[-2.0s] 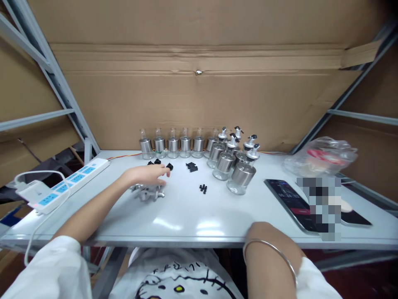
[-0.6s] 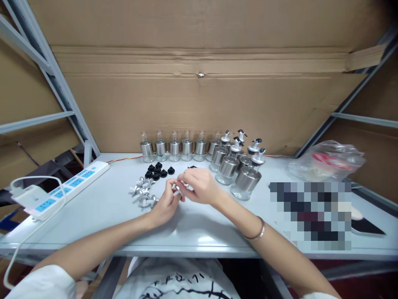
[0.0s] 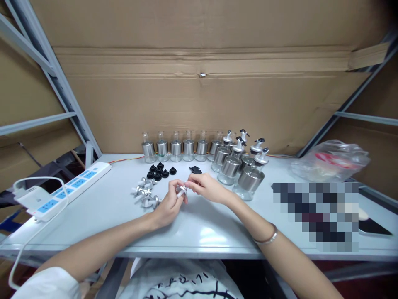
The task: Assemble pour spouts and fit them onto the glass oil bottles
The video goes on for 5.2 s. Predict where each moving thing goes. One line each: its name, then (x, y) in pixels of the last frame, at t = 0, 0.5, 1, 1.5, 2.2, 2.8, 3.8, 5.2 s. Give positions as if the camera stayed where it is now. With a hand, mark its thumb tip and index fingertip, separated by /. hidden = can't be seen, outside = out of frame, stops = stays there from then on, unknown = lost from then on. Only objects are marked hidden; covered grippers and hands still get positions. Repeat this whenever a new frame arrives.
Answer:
silver pour spout: (182, 191) (190, 195) (193, 194) (193, 193) (190, 189) (191, 193) (192, 190) (188, 189)
small black plug: hidden hidden (206, 193) (201, 188) (195, 184) (194, 188) hidden hidden
left hand: (183, 195)/(183, 188) (193, 205)/(192, 194) (194, 207)/(198, 198) (193, 206)/(197, 198) (193, 203)/(194, 195) (193, 206)/(195, 199) (193, 204)/(194, 193) (190, 200)/(190, 188)
right hand: (183, 183)/(190, 190) (190, 184)/(196, 190) (207, 189)/(206, 192) (202, 185)/(202, 189) (195, 185)/(197, 183) (192, 188)/(197, 190) (196, 169)/(199, 187) (190, 179)/(191, 186)

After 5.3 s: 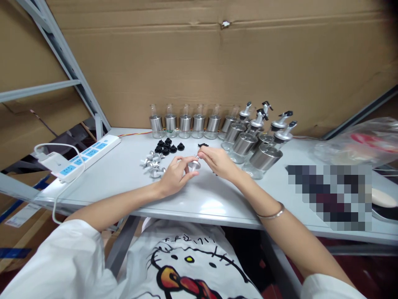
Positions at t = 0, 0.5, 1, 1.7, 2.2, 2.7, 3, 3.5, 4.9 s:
left hand: (198, 173)/(198, 161) (199, 175)/(199, 168) (196, 169)/(197, 160) (197, 171)/(198, 164) (197, 172)/(199, 165) (198, 173)/(199, 166) (199, 176)/(200, 168) (199, 177)/(200, 171) (199, 177)/(196, 161)
right hand: (198, 153)/(201, 162) (198, 153)/(207, 165) (205, 150)/(201, 152) (201, 154)/(196, 155) (201, 156)/(198, 159) (202, 156)/(201, 161) (201, 158)/(205, 165) (201, 157)/(208, 166) (195, 157)/(198, 163)

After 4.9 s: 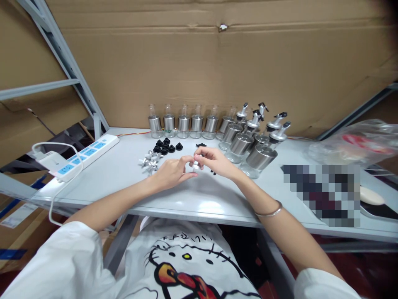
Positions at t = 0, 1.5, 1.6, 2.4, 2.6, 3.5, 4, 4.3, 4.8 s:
silver pour spout: (195, 164) (197, 157) (198, 154) (194, 153) (194, 150) (192, 153) stops
black ribbed stopper: (164, 151) (179, 154) (186, 157) (185, 153) (186, 149) (185, 153) stops
left hand: (196, 175)/(193, 160) (176, 145)/(174, 150) (183, 149)/(179, 155) (181, 147)/(178, 151) (187, 154)/(181, 148) (185, 156)/(186, 152) (187, 158)/(184, 150) (187, 158)/(185, 151) (186, 159)/(187, 153)
right hand: (193, 157)/(196, 162) (198, 151)/(202, 154) (200, 151)/(200, 153) (195, 152)/(195, 151) (194, 152)/(196, 149) (197, 156)/(192, 156) (195, 157)/(192, 156) stops

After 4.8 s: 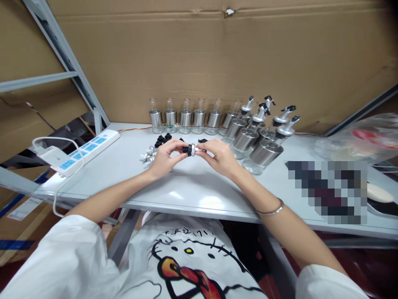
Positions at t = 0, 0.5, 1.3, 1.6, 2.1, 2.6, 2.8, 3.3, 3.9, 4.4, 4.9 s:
right hand: (195, 153)/(194, 152) (195, 154)/(195, 154) (195, 154)/(194, 154) (195, 156)/(194, 153) (194, 157)/(195, 160) (193, 154)/(198, 151) (194, 151)/(198, 146) (197, 150)/(193, 155) (198, 149)/(194, 147) (195, 156)/(189, 147) (193, 156)/(188, 147)

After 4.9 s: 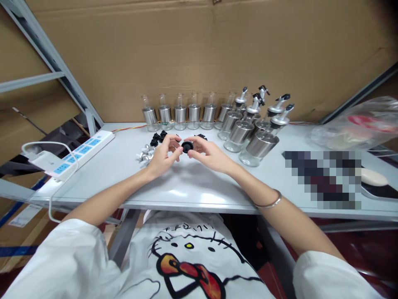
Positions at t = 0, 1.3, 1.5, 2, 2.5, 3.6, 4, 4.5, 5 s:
black ribbed stopper: (187, 147) (187, 154) (187, 153) (187, 153) (188, 157) stops
left hand: (182, 148)/(180, 142) (186, 161)/(188, 145) (187, 160)/(187, 146) (188, 159)/(185, 145) (190, 164)/(190, 145) (186, 166)/(191, 141) (184, 165)/(192, 139) (186, 165)/(193, 145) (187, 162)/(189, 144)
right hand: (188, 153)/(183, 143) (190, 162)/(185, 151) (188, 160)/(185, 151) (188, 160)/(185, 152) (191, 165)/(187, 157) (191, 166)/(189, 157) (190, 165)/(189, 157) stops

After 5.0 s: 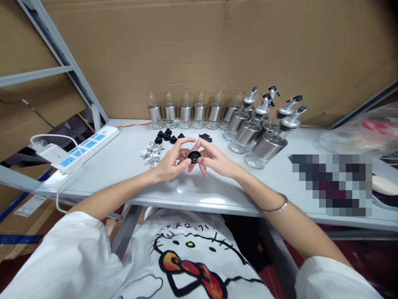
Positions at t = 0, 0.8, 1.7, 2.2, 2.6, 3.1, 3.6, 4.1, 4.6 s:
silver pour spout: (193, 166) (192, 166) (192, 166) (191, 139) (191, 142) (193, 148) (195, 151) stops
black ribbed stopper: (194, 157) (193, 158) (192, 158) (192, 148) (191, 150) (190, 156) (191, 161) stops
left hand: (192, 161)/(194, 143) (189, 164)/(194, 146) (187, 165)/(193, 142) (192, 156)/(187, 144) (194, 160)/(194, 145) (192, 160)/(198, 154) stops
right hand: (196, 162)/(196, 154) (196, 166)/(193, 155) (194, 164)/(189, 157) (196, 153)/(193, 144) (194, 153)/(196, 148) (204, 149)/(203, 143) (215, 148)/(207, 139) (216, 145)/(207, 140) (213, 136)/(206, 135)

